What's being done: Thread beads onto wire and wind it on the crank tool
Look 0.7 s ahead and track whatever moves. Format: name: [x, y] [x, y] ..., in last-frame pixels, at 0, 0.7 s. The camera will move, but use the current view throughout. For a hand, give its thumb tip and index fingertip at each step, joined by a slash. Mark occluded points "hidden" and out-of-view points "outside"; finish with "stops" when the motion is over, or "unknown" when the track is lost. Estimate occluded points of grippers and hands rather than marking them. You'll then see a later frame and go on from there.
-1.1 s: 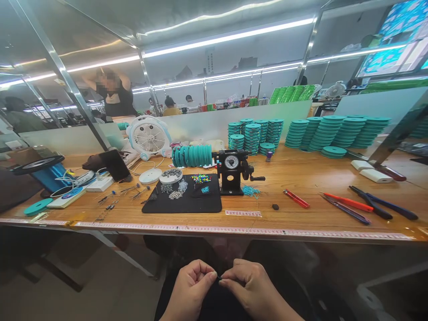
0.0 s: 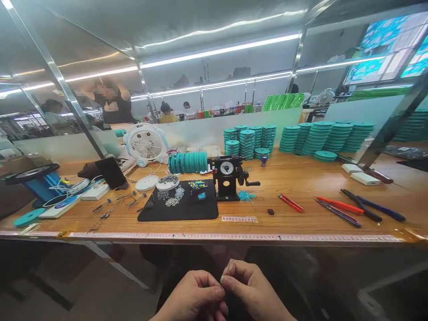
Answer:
left hand: [225, 289]/[219, 296] [216, 291]/[223, 296]
right hand: [223, 279]/[225, 286] [222, 271]/[225, 289]

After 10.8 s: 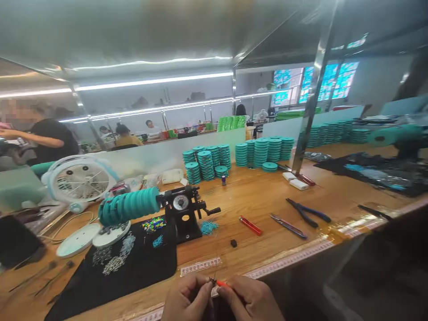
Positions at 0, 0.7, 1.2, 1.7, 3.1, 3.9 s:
orange thread snips: [220, 284] outside outside outside outside outside
thin wire with small beads: [212, 282] [189, 320] outside outside outside outside
left hand: [215, 279]/[213, 298] [192, 320]/outside outside outside outside outside
right hand: [223, 284]/[227, 303] outside outside outside outside outside

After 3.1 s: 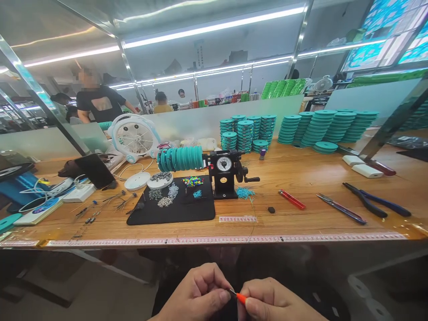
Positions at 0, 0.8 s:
orange thread snips: [241, 298] [238, 271]
thin wire with small beads: [231, 291] [230, 262]
left hand: [231, 294]/[227, 296] [232, 259]/[226, 268]
right hand: [247, 302]/outside [243, 277]/[239, 295]

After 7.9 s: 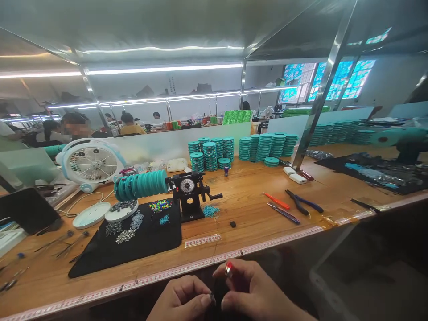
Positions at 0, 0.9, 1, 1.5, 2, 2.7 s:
red lighter: [230, 272] [247, 288] [250, 289] [256, 285] [288, 296] [291, 291]
thin wire with small beads: [213, 299] [221, 316] [221, 317] [237, 308] [273, 296] [280, 281]
left hand: [210, 294]/[208, 305] [221, 309]/outside [216, 306]/[218, 313] [240, 305]/[236, 310] [271, 294]/[273, 306] [281, 278]/[284, 289]
right hand: [222, 301]/[220, 284] [228, 291]/[234, 307] [231, 290]/[235, 308] [249, 291]/[246, 304] [285, 276]/[282, 305] [288, 276]/[287, 293]

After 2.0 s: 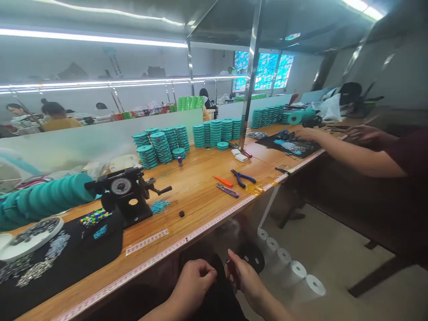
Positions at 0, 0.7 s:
thin wire with small beads: [217, 274] [225, 256]
left hand: [214, 273]/[217, 283] [225, 254]/[228, 262]
right hand: [228, 250]/[227, 277] [234, 248]/[233, 263]

